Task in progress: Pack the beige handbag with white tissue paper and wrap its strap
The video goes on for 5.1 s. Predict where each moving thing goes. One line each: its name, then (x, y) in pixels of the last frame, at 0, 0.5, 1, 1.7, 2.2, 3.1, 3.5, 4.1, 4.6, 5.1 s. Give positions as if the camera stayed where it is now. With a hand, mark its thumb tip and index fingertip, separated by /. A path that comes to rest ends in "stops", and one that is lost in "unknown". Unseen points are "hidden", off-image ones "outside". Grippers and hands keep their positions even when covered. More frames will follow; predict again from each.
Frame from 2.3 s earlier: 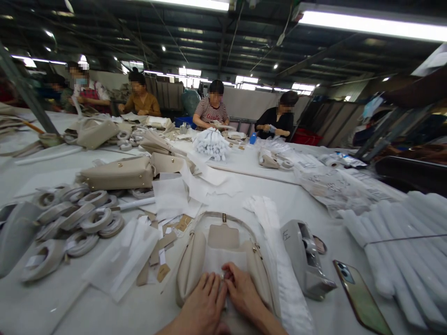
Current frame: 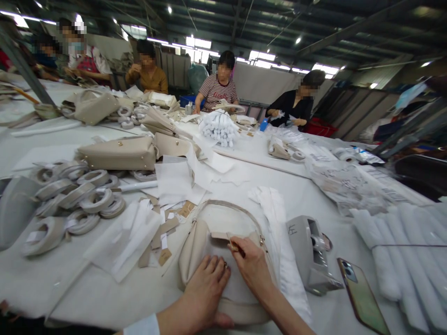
beige handbag: (225, 270) (227, 269) (227, 268) (227, 269) (226, 269) (225, 268) (231, 261) (223, 259) stops
white tissue paper sheet: (230, 277) (227, 278) (227, 279) (227, 280) (229, 283) (223, 277) (233, 273) (224, 268) stops
left hand: (235, 326)/(230, 267) (233, 330)/(230, 270) (233, 329)/(229, 271) (229, 327)/(228, 270) (226, 324)/(228, 266) (220, 325)/(229, 270) (200, 269)/(196, 240) (185, 265)/(181, 241) (214, 308)/(231, 262) (209, 283)/(233, 266)
right hand: (234, 245)/(228, 243) (232, 266)/(223, 264) (229, 267)/(221, 260) (229, 266)/(219, 263) (228, 267)/(224, 270) (225, 267)/(222, 266) (255, 253)/(265, 236) (247, 251)/(256, 232) (247, 250)/(258, 232) (277, 243)/(277, 239)

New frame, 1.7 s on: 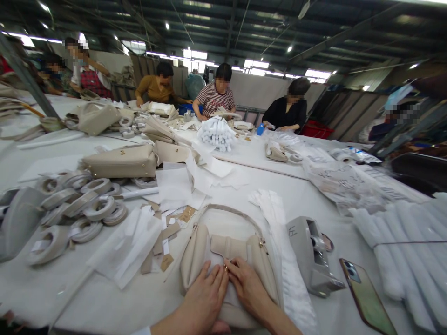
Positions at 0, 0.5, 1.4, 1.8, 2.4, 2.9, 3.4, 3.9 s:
beige handbag: (228, 272) (227, 272) (226, 270) (232, 263) (224, 262) stops
white tissue paper sheet: (228, 283) (230, 286) (224, 280) (234, 275) (225, 271) (230, 269) (228, 270) (229, 266)
left hand: (232, 331)/(229, 273) (228, 327)/(229, 269) (222, 328)/(230, 272) (201, 272)/(197, 243) (186, 269)/(182, 245) (216, 312)/(231, 264) (211, 287)/(234, 269) (217, 275)/(230, 270)
right hand: (230, 269)/(220, 266) (229, 270)/(225, 273) (226, 270)/(223, 270) (255, 255)/(265, 238) (247, 253)/(256, 235) (247, 252)/(257, 234) (276, 244)/(277, 241) (288, 252)/(285, 259)

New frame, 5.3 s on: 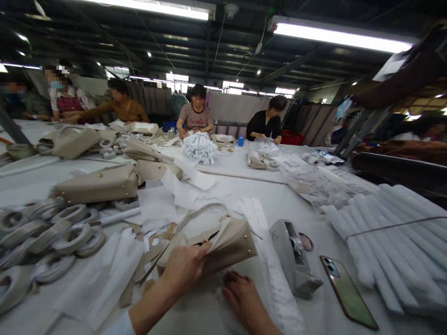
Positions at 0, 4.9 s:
left hand: (204, 255)/(210, 245) (148, 239)/(165, 233)

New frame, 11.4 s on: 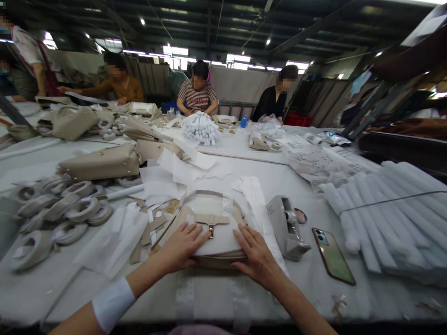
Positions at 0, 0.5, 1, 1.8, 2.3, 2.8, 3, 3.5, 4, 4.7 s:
white tissue paper sheet: (213, 238) (215, 239) (216, 239) (214, 240) (214, 247) (213, 241) (216, 237) (215, 241) (214, 241) (213, 250)
long translucent paper strip: (185, 290) (184, 288) (187, 281) (186, 290) stops
left hand: (195, 264)/(211, 233) (172, 283)/(176, 271) (176, 283)/(182, 269) (201, 265)/(205, 242) (190, 257)/(205, 245) (187, 257)/(201, 237) (189, 256)/(201, 237) (180, 255)/(185, 245) (190, 252)/(194, 253) (201, 268)/(210, 247)
right hand: (236, 260)/(235, 232) (252, 266)/(259, 241) (249, 262)/(256, 238) (243, 260)/(234, 249) (248, 262)/(237, 242) (235, 259)/(231, 251) (230, 258)/(221, 245) (237, 257)/(218, 244) (233, 254)/(218, 249) (221, 264)/(214, 248)

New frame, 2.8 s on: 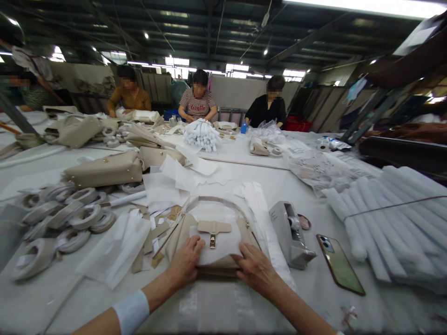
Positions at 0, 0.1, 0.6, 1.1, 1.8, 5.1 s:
white tissue paper sheet: (215, 248) (218, 244) (218, 247) (216, 248) (216, 257) (223, 249)
left hand: (190, 265)/(204, 244) (192, 264)/(204, 244) (183, 262)/(188, 253) (193, 260)/(196, 261) (204, 276)/(213, 254) (205, 267)/(228, 251)
right hand: (238, 267)/(234, 259) (233, 266)/(224, 253) (241, 265)/(221, 251) (236, 262)/(221, 257) (224, 272)/(217, 255) (269, 323)/(261, 305)

